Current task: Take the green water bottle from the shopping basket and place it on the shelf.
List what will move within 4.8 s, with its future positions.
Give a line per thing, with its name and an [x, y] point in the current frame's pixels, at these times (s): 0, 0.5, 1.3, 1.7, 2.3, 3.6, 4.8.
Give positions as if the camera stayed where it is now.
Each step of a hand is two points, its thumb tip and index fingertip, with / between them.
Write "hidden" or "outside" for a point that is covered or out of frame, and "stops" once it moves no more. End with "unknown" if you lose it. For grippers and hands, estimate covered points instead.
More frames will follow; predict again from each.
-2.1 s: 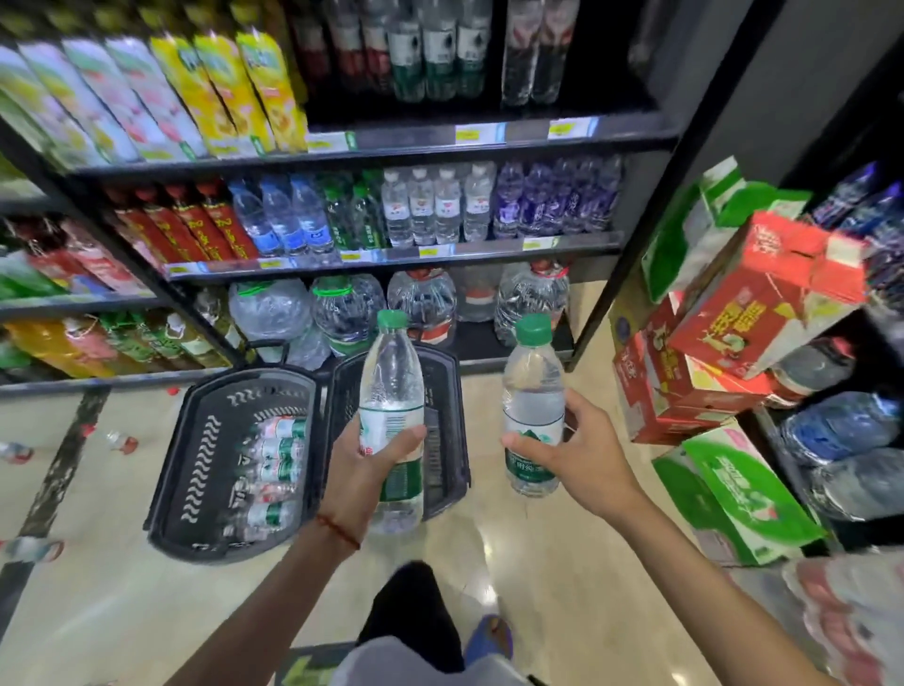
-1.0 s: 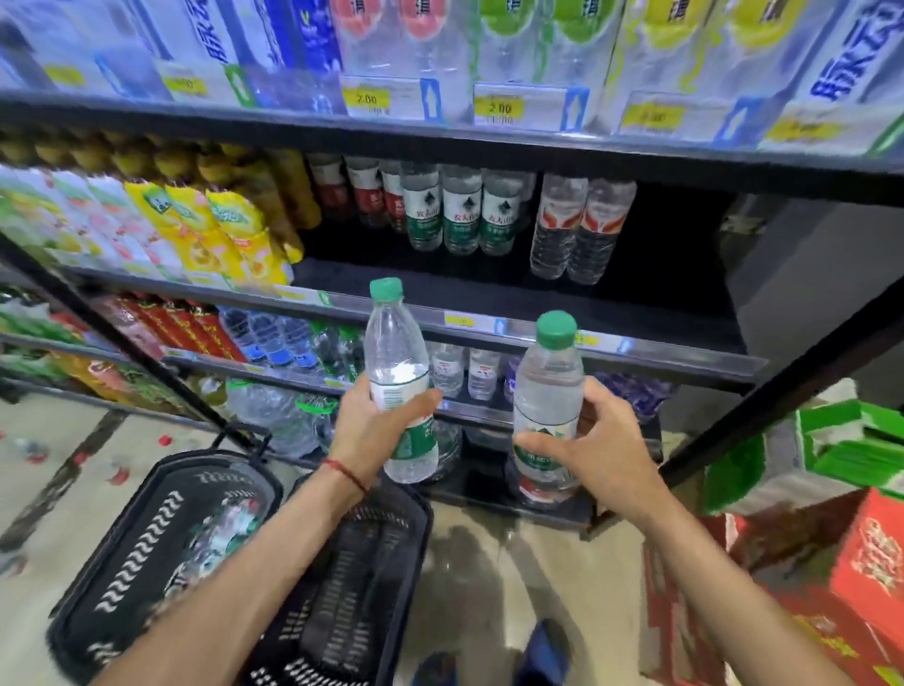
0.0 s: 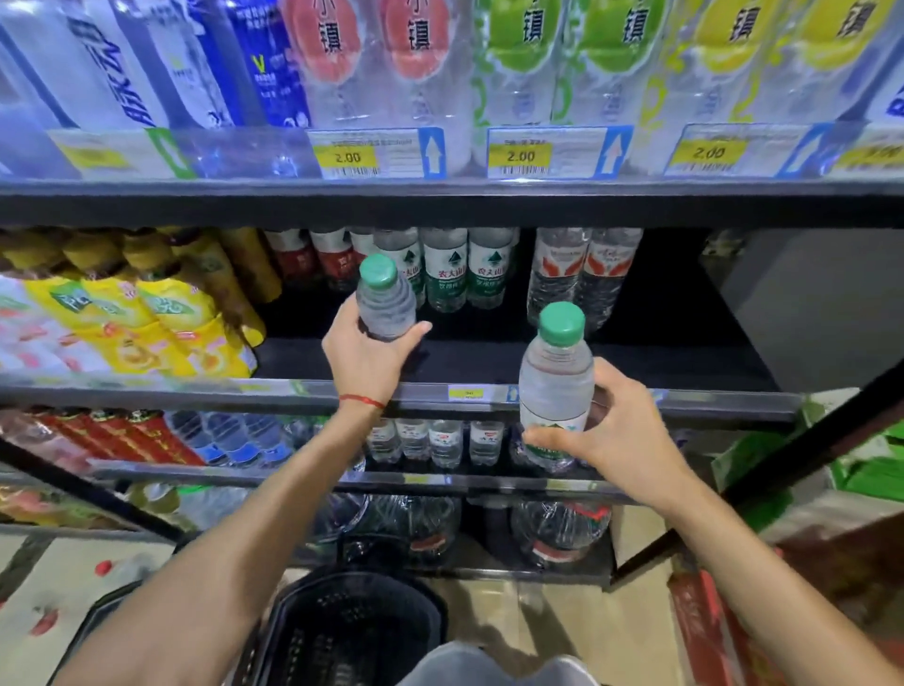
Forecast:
green-capped water bottle: [386, 301] [383, 272] [386, 281] [386, 281] [386, 281] [386, 281] hidden
green-capped water bottle: [557, 389] [519, 398] [481, 397] [445, 379] [443, 295] [434, 285] hidden
left hand: [427, 322]/[387, 305] [423, 287]/[383, 271] [379, 376]/[359, 338] [360, 468]/[347, 430] [377, 431]/[360, 401] [391, 556]/[384, 534] outside
right hand: [527, 437]/[542, 373] [499, 444]/[517, 391] [471, 453]/[486, 392] [436, 418]/[459, 353] [424, 325]/[449, 293] [503, 527]/[521, 502] outside

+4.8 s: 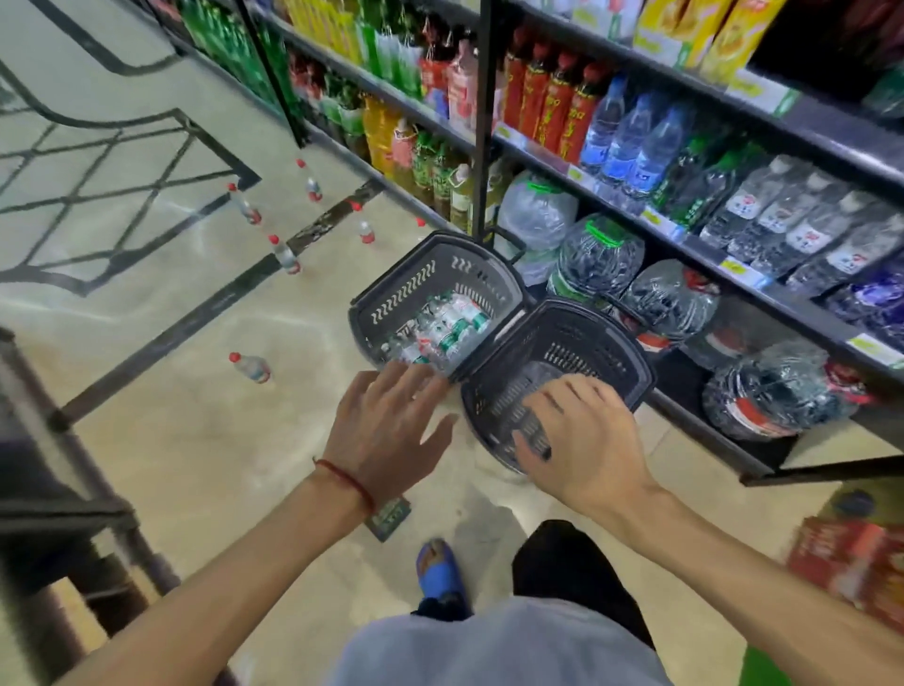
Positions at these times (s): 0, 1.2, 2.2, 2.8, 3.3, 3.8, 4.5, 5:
green-capped water bottle: [469, 314] [469, 314] [469, 314] [465, 308] [457, 301] [451, 310] [455, 298] [479, 296]
green-capped water bottle: hidden hidden [420, 337] [420, 337] [420, 337] [410, 357] [408, 316] [419, 276]
left hand: [445, 416]/[435, 387] [374, 231]/[370, 235] [419, 306]/[415, 311] [418, 306]/[414, 311] [407, 314]/[404, 315] [422, 342]/[398, 359] [420, 313]/[403, 313] [424, 276]/[428, 280]
right hand: [521, 430]/[539, 423] [424, 232]/[434, 233] [459, 307]/[473, 302] [456, 309]/[475, 312] [440, 285]/[465, 295] [433, 299]/[452, 313] [437, 283]/[460, 303] [458, 281]/[469, 295]

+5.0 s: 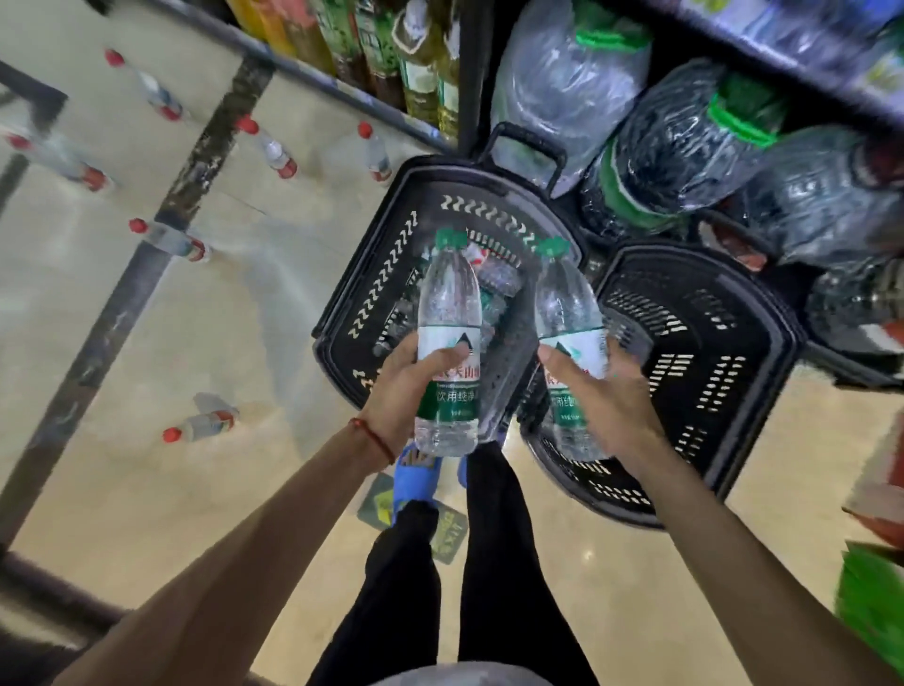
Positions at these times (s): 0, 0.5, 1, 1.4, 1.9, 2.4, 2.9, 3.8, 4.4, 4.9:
green-capped water bottle: [572, 349] outside hidden hidden hidden hidden hidden hidden hidden hidden
green-capped water bottle: [449, 344] [601, 567] outside hidden hidden hidden hidden hidden hidden hidden
left hand: [467, 359]/[467, 344] [679, 621]/[623, 525] outside unknown
right hand: [538, 349]/[553, 353] [827, 668]/[800, 604] outside unknown

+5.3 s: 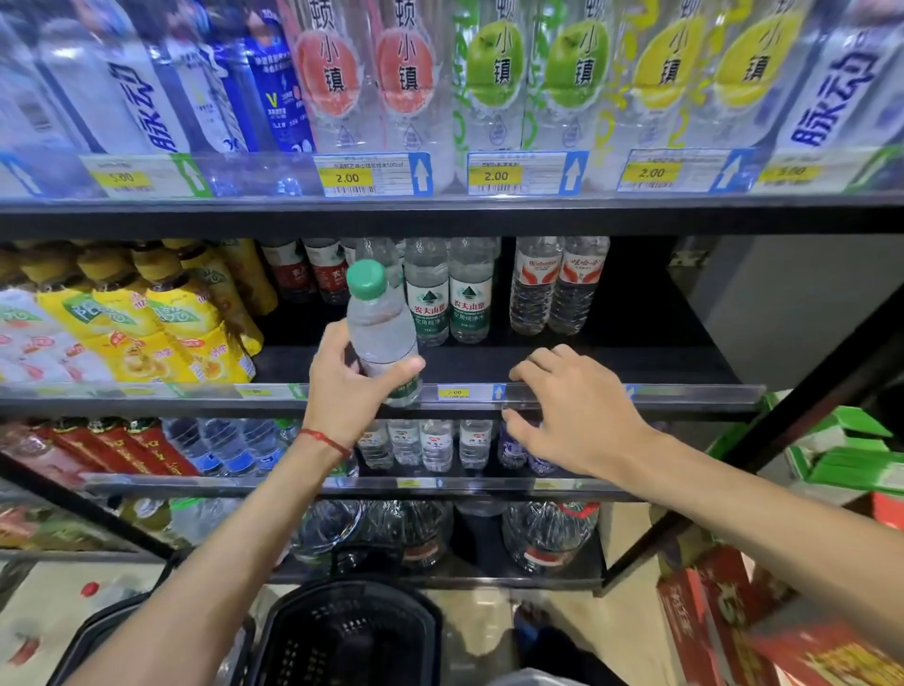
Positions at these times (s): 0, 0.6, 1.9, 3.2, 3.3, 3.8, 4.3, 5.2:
green-capped water bottle: [383, 335] [381, 309] stops
left hand: [420, 360]/[384, 320] [403, 334]/[375, 313] [317, 550]/[290, 521] unknown
right hand: [507, 412]/[521, 386] [486, 409]/[499, 376] [447, 496]/[464, 474] outside outside outside outside outside

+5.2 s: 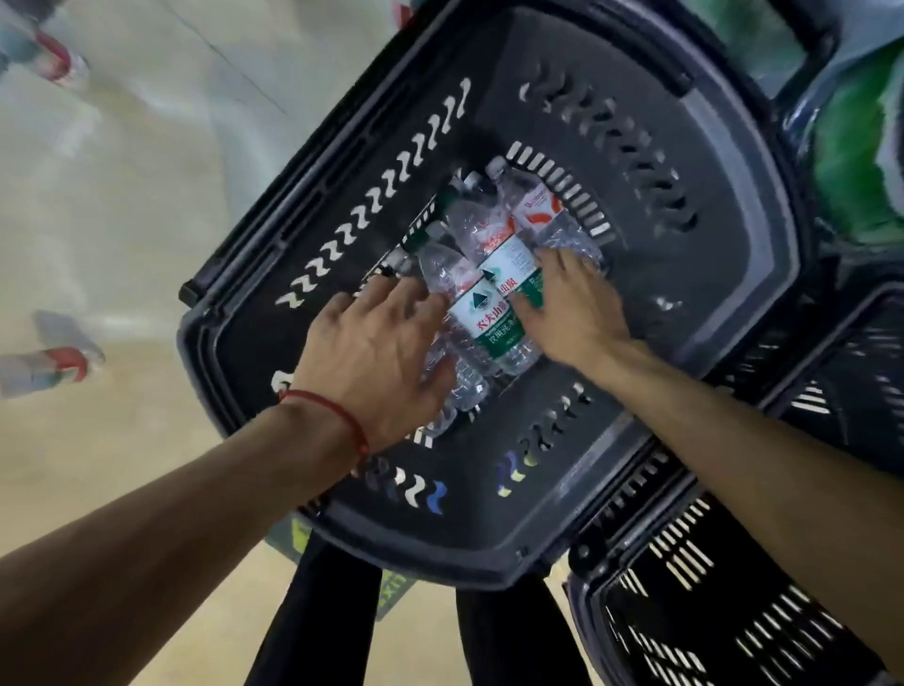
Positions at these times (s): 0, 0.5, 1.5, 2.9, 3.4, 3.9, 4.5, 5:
green-capped water bottle: [500, 257] [505, 255] [635, 279] hidden hidden hidden hidden hidden
left hand: [452, 353]/[435, 302] [462, 353]/[443, 317] [510, 277]/[450, 315] unknown
right hand: [508, 293]/[537, 256] [503, 278]/[533, 247] [624, 252]/[615, 303] unknown

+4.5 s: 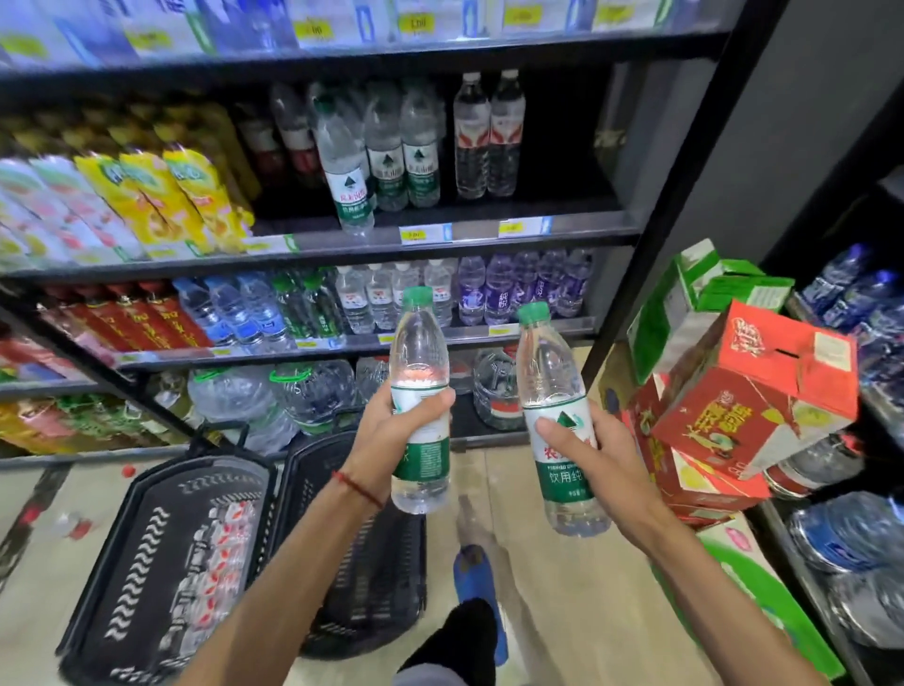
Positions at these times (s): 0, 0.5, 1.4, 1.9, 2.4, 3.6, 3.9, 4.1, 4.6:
green-capped water bottle: [559, 421] [521, 231] [504, 181] [501, 188] [500, 195] [439, 191] [440, 158] [437, 146] [420, 158]
green-capped water bottle: [420, 402] [422, 255] [388, 162] [393, 166] [382, 164] stops
left hand: [452, 399]/[441, 392] [452, 255]/[430, 245] [418, 175]/[378, 153] [419, 178]/[380, 161] [407, 172]/[363, 166] [382, 239]/[366, 213] [380, 233]/[360, 214] [384, 239]/[365, 221] [389, 235]/[371, 223]
right hand: [535, 422]/[537, 411] [513, 254]/[510, 251] [493, 201]/[495, 201] [494, 214]/[492, 209] [495, 225]/[492, 220] [428, 240]/[439, 190] [426, 199]/[440, 156] [420, 182]/[435, 149] [410, 186]/[422, 177]

